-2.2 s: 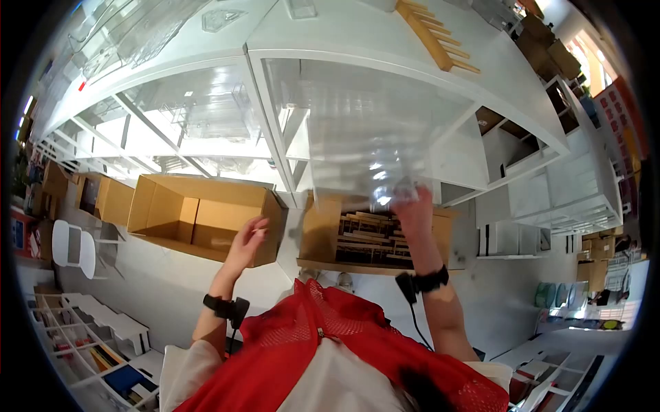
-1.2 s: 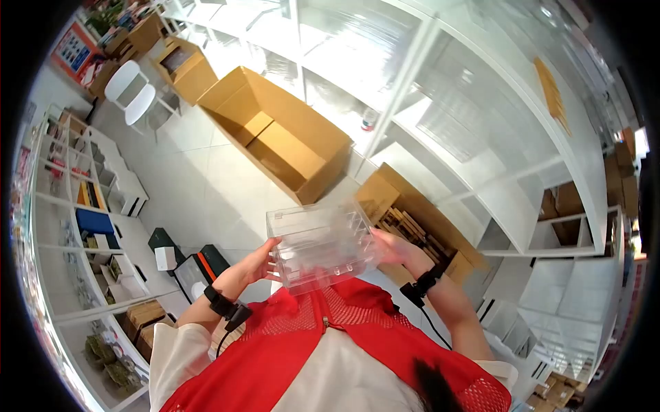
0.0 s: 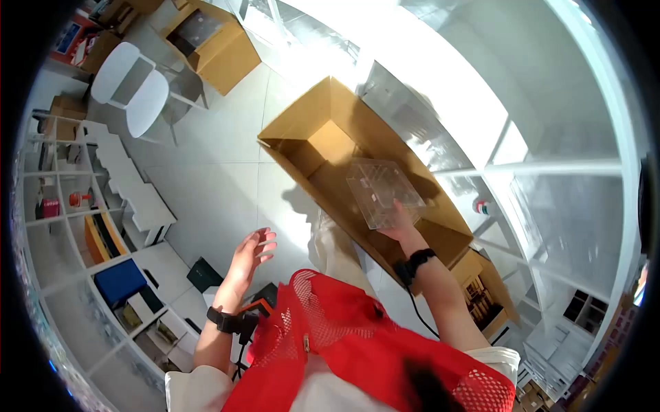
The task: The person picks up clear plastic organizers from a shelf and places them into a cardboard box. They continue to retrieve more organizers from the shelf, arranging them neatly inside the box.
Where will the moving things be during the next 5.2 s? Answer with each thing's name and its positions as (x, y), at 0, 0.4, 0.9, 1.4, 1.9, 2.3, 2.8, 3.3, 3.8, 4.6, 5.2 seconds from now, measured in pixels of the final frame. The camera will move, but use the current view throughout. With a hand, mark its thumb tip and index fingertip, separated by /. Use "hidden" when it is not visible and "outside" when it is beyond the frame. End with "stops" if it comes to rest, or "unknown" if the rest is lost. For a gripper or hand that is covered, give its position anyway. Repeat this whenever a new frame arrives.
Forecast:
clear plastic organizer: (385, 192) (330, 147) (333, 141) stops
clear plastic organizer: (565, 227) (565, 227) (565, 227) (565, 227) (565, 227) (565, 227) (565, 227) (565, 227) (565, 242) (470, 304) (341, 184)
left hand: (257, 235)/(268, 230) (275, 121)/(272, 116) (270, 125)/(269, 124) (276, 123)/(275, 122) (260, 189)/(264, 176) (196, 223)/(195, 225) (450, 241)/(457, 230) (594, 214)/(579, 187) (590, 235)/(570, 217) (437, 313)/(422, 295) (258, 154)/(262, 161)
right hand: (395, 199)/(382, 201) (341, 156)/(353, 163) (341, 153)/(347, 156) (345, 148)/(357, 146) (420, 283)/(415, 287) (340, 349)/(334, 345) (369, 369)/(363, 360) (388, 398)/(382, 390) (415, 387)/(409, 380) (502, 353)/(488, 332) (370, 206)/(349, 212)

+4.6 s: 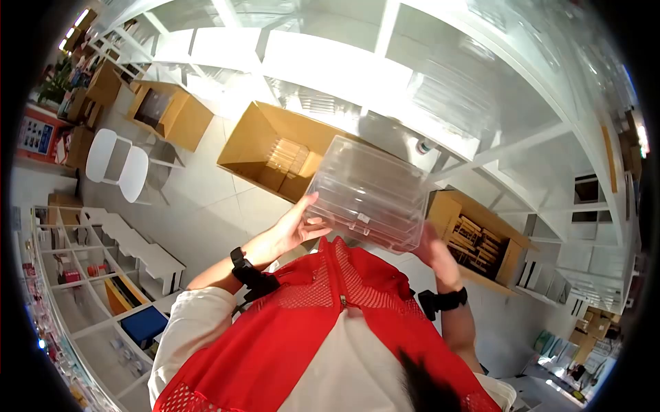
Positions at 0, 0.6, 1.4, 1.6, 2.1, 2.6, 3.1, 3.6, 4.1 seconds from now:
clear plastic organizer: (371, 193) (275, 168) (283, 149) stops
clear plastic organizer: (450, 104) (450, 104) (450, 104) (450, 104) (450, 104) (450, 104) (450, 104) (466, 100) (447, 168)
left hand: (316, 195)/(320, 199) (204, 161)/(212, 169) (224, 149)/(225, 148) (225, 150)/(226, 148) (226, 149)/(227, 149) (213, 167)/(218, 156) (282, 148)/(294, 148) (434, 82)/(423, 89) (395, 153)/(392, 163)
right hand: (433, 224)/(408, 212) (283, 166)/(279, 180) (289, 156)/(296, 154) (290, 157)/(299, 156) (280, 154)/(291, 151) (334, 201)/(339, 208) (346, 339)/(343, 336) (431, 359)/(426, 352) (478, 282)/(468, 273)

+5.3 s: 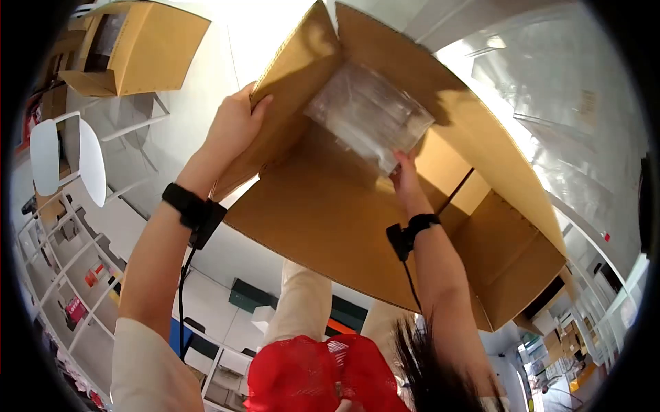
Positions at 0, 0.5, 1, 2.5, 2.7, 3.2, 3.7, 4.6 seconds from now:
clear plastic organizer: hidden hidden hidden (587, 149) (588, 156) (592, 206) (422, 191) (367, 107)
left hand: (267, 97)/(263, 89) (269, 98)/(263, 94) (269, 99)/(262, 93) (582, 124)/(531, 62) (589, 114)/(539, 86) (566, 267)/(546, 218) (462, 251)/(438, 245) (328, 126)/(306, 137)
right hand: (397, 149)/(407, 146) (382, 152)/(400, 144) (389, 142)/(405, 134) (615, 172)/(583, 157) (611, 168)/(582, 142) (612, 243)/(596, 206) (508, 188)/(481, 184) (420, 112)/(426, 115)

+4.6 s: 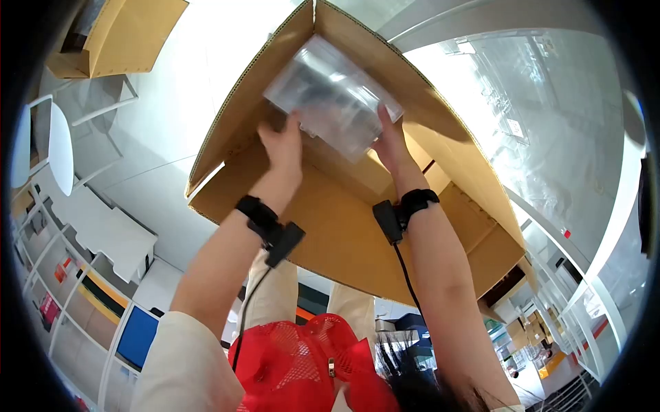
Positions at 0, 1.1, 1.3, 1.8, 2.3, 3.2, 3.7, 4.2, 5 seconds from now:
clear plastic organizer: (332, 98) (316, 193) (316, 185) (301, 155) (299, 146) (301, 151) stops
clear plastic organizer: hidden hidden hidden hidden hidden (499, 111) (499, 111) (505, 118) (554, 222)
left hand: (293, 114)/(271, 124) (298, 157)/(277, 160) (294, 150)/(275, 151) (279, 133)/(270, 130) (281, 130)/(274, 113) (342, 141)/(342, 145) (482, 78)/(469, 45) (486, 87)/(467, 50) (604, 184)/(604, 131)
right hand: (383, 105)/(390, 107) (361, 178)/(351, 188) (362, 170)/(354, 179) (323, 162)/(325, 160) (316, 150)/(324, 146) (482, 202)/(481, 187) (526, 122)/(516, 127) (516, 147)/(515, 140) (567, 224)/(576, 217)

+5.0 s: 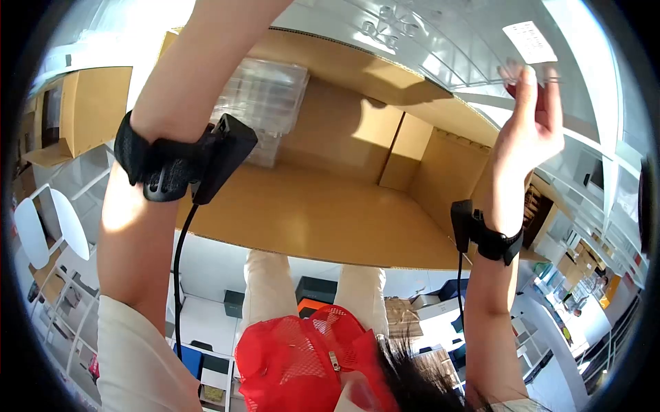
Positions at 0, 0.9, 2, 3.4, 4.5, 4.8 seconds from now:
clear plastic organizer: (423, 36) (252, 167) (242, 156) stops
left hand: outside (181, 153)/(175, 124) (214, 143)/(202, 133) (222, 190)/(219, 164) unknown
right hand: (526, 74)/(539, 64) (342, 160)/(352, 148) (281, 155)/(283, 158) (436, 184)/(442, 173) (454, 343)/(447, 342) (493, 322)/(490, 317)

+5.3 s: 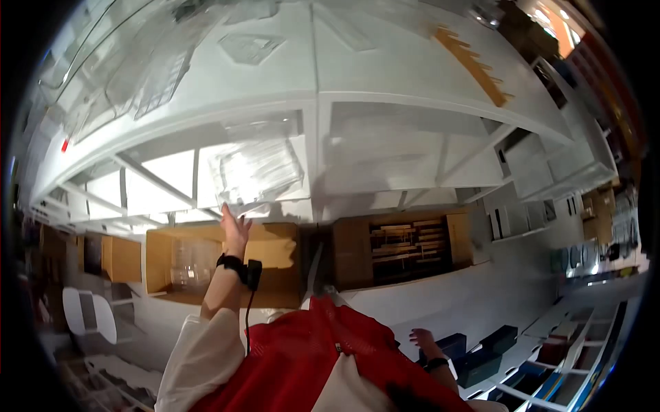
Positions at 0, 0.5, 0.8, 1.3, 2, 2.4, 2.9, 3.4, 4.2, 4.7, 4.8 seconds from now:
clear plastic organizer: (258, 171) (250, 205) (242, 273) (171, 319) (171, 252) (171, 252) (189, 256) (219, 257) (222, 255) (189, 260) (189, 260)
left hand: (223, 202)/(229, 206) (216, 234)/(221, 232) (203, 296)/(216, 297) (150, 330)/(162, 331) (152, 277)/(156, 276) (172, 264)/(169, 255) (171, 272)/(172, 267) (180, 283)/(182, 272) (181, 285)/(182, 272) (154, 282)/(156, 272) (142, 290)/(145, 282)
right hand: (412, 335)/(410, 330) (416, 291)/(414, 289) (304, 267)/(305, 263) (195, 307)/(201, 318) (187, 258)/(197, 251) (188, 254)/(198, 248) (214, 262)/(225, 260) (236, 259)/(250, 254) (235, 254)/(246, 254) (214, 269)/(226, 270) (219, 295)/(231, 296)

